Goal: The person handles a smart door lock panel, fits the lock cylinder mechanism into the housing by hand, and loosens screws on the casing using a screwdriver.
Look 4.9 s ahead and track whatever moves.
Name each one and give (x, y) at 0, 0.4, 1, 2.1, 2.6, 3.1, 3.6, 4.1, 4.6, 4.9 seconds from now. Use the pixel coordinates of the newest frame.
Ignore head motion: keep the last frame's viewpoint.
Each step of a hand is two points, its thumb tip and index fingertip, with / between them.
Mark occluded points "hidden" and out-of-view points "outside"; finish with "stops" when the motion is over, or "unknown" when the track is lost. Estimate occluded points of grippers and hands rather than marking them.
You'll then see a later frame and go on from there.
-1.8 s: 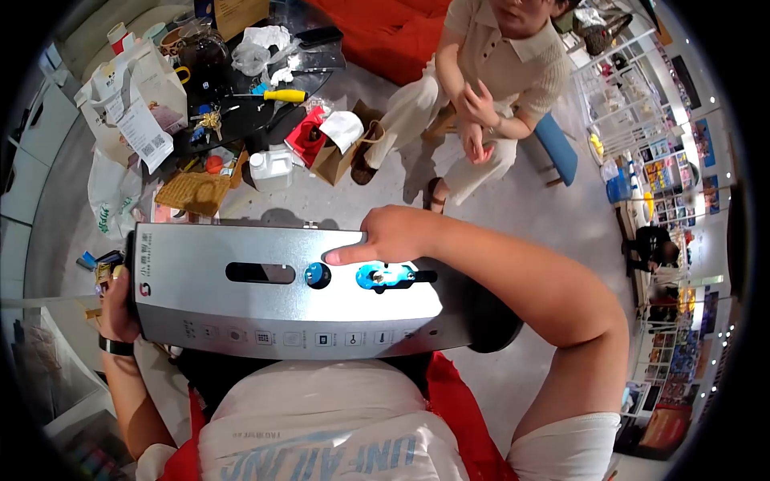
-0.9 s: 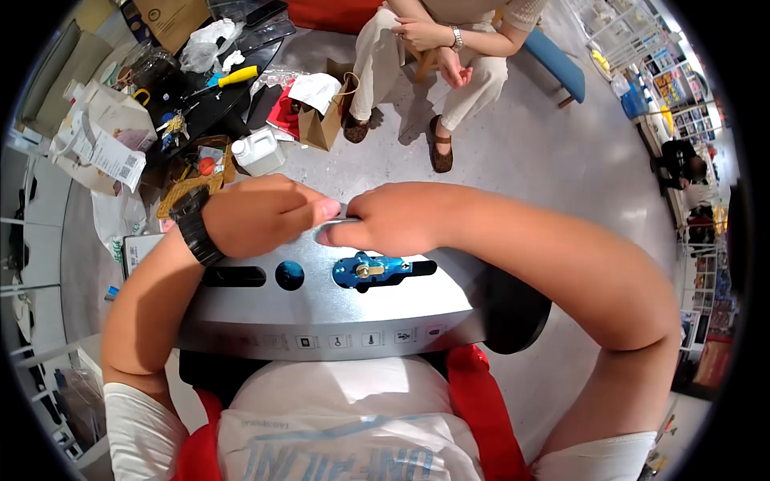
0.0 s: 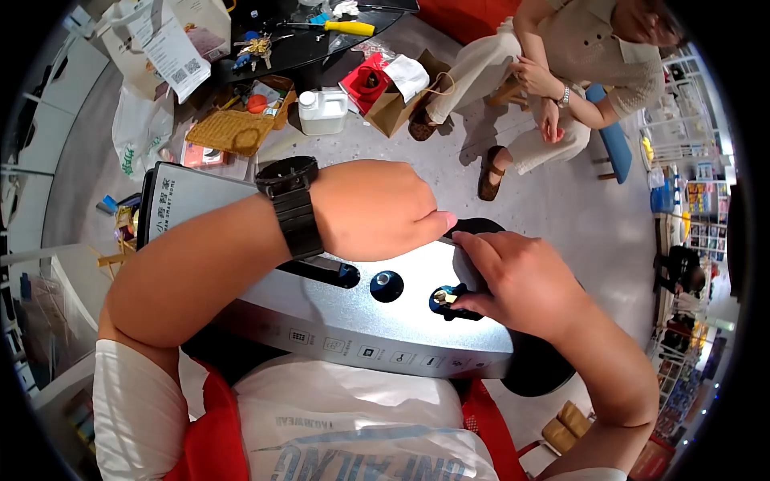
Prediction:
silver smart lock panel with black base: (361, 301) (392, 304) (404, 305) (387, 301) (394, 302) (416, 304) (411, 302) (415, 300) (402, 296) (396, 296)
left hand: (439, 222)/(395, 225) (424, 218)/(400, 218) (430, 233)/(424, 226) (423, 268)/(422, 225) (423, 268)/(420, 230) (451, 261)/(444, 235) (440, 254)/(432, 232) (441, 254)/(432, 241) (442, 251)/(428, 228) (441, 253)/(425, 231)
right hand: (468, 304)/(466, 237) (467, 300)/(459, 230) (474, 295)/(472, 244) (468, 298)/(471, 245) (476, 294)/(471, 240) (479, 298)/(454, 255) (481, 290)/(457, 236) (483, 290)/(483, 288) (474, 296)/(480, 292) (472, 294)/(472, 292)

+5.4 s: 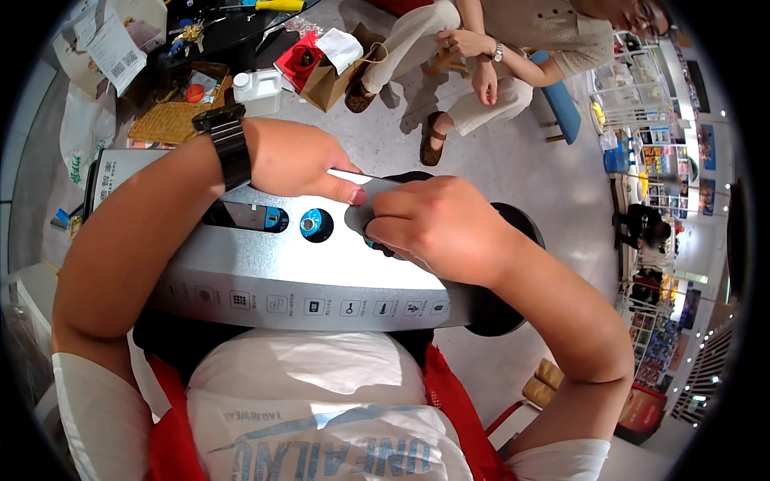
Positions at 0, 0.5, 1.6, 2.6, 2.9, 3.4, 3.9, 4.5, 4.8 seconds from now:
silver smart lock panel with black base: (318, 249) (319, 247) (309, 250) (266, 232) (299, 241) (324, 240) (356, 239) (331, 227) (335, 225)
left hand: (355, 199)/(353, 179) (357, 202)/(352, 182) (358, 204)/(345, 178) (360, 198)/(359, 178) (354, 195)/(354, 168) (361, 192)/(356, 171) (366, 174)/(346, 179) (355, 158)/(328, 165) (372, 158)/(333, 173)
right hand: (400, 240)/(395, 233) (399, 253)/(392, 238) (378, 245)/(380, 239) outside outside (491, 222)/(496, 202) (415, 211)/(412, 173) (411, 191)/(401, 166) (392, 201)/(392, 191)

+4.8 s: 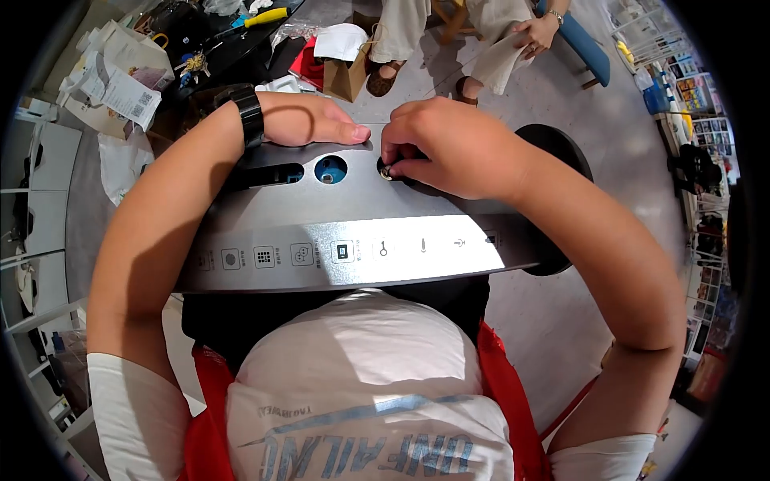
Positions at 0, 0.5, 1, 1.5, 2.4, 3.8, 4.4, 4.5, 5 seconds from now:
silver smart lock panel with black base: (351, 204) (345, 206) (352, 186) (364, 190) (364, 197) stops
right hand: (401, 168)/(399, 158) (395, 166)/(399, 159) (436, 124)/(418, 123) (422, 169)/(391, 142) (445, 162)/(441, 150) (483, 264)/(478, 205) stops

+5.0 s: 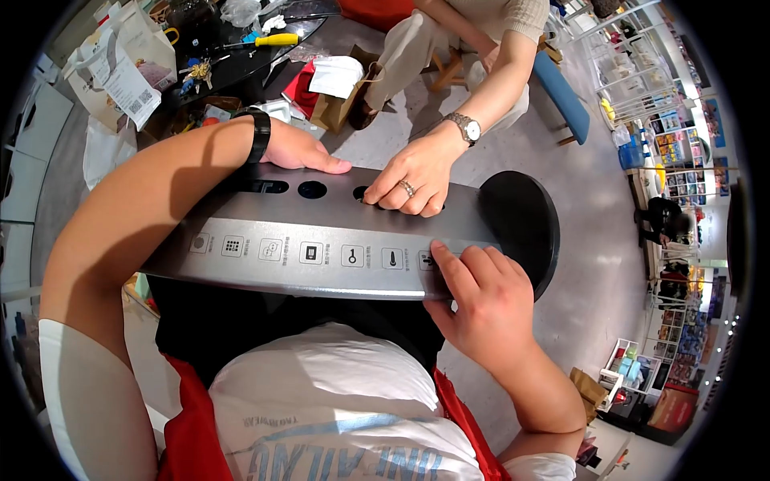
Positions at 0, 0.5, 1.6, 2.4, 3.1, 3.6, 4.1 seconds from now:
silver smart lock panel with black base: (344, 231) (343, 233) (343, 234) (342, 235) (341, 249) (346, 264) (330, 260)
left hand: (351, 167)/(328, 186) (353, 167)/(327, 185) (353, 168)/(329, 184) (353, 170)/(327, 179) (365, 191)/(340, 195) (351, 245)/(373, 194) (275, 247)/(291, 210)
right hand: (443, 302)/(441, 249) (441, 300)/(441, 250) (439, 304)/(441, 254) (437, 307)/(440, 260) (429, 319)/(432, 267) (424, 331)/(444, 264) (413, 246)/(407, 210)

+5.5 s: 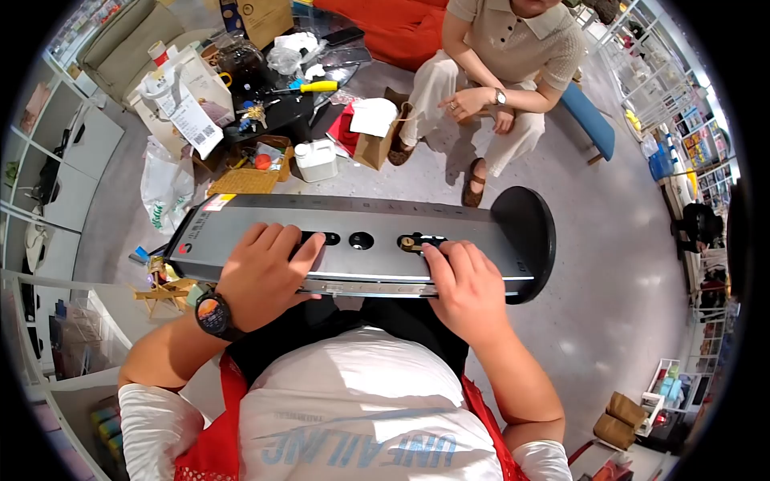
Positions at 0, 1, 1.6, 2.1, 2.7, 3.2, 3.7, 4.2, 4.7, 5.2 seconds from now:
silver smart lock panel with black base: (359, 243) (385, 257) (384, 256) (402, 272) (385, 246) (359, 244) (343, 259) (346, 253) (355, 262) (362, 273)
left hand: (308, 295)/(318, 239) (321, 313)/(347, 267) (328, 312)/(349, 269) (290, 310)/(348, 248) (282, 263)/(331, 206) (302, 269)/(313, 231) (300, 278)/(302, 243) (298, 270)/(298, 240) (295, 284)/(300, 242) (293, 300)/(299, 251)
right hand: (443, 279)/(433, 246) (425, 315)/(439, 288) (429, 313)/(439, 280) (466, 299)/(468, 254) (466, 271)/(471, 189) (434, 274)/(468, 213) (436, 276)/(462, 196) (431, 273)/(465, 190) (437, 289)/(470, 207) (448, 307)/(470, 226)

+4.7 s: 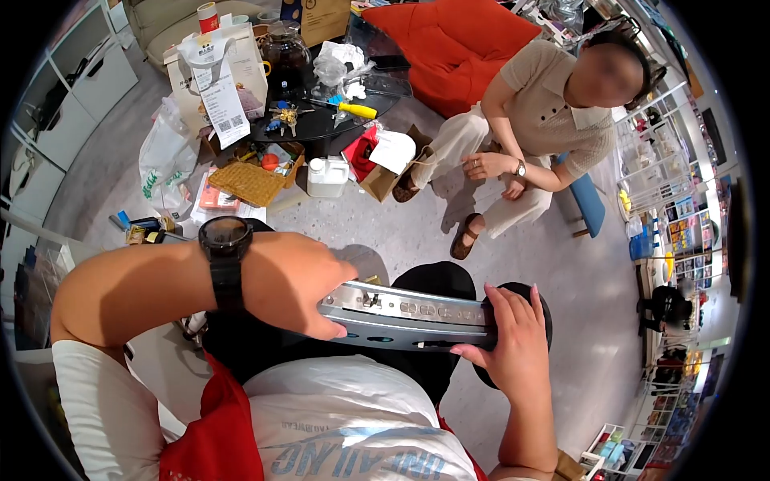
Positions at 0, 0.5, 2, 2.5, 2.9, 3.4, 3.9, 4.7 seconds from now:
silver smart lock panel with black base: (391, 319) (396, 330) (330, 218) (346, 223) (358, 232) (365, 221) (356, 221) (351, 219)
left hand: (335, 332)/(338, 287) (333, 348)/(338, 298) (299, 229)/(294, 212) (331, 233)/(320, 223) (357, 245)/(341, 237) (371, 236)/(340, 241) (358, 228)/(338, 236) (355, 229)/(339, 234)
right hand: (452, 351)/(495, 289) (457, 367)/(490, 304) (369, 230)/(379, 208) (379, 228)/(383, 207) (387, 224)/(385, 209) (358, 111)/(361, 97) (308, 97)/(307, 97) (357, 108)/(362, 97)

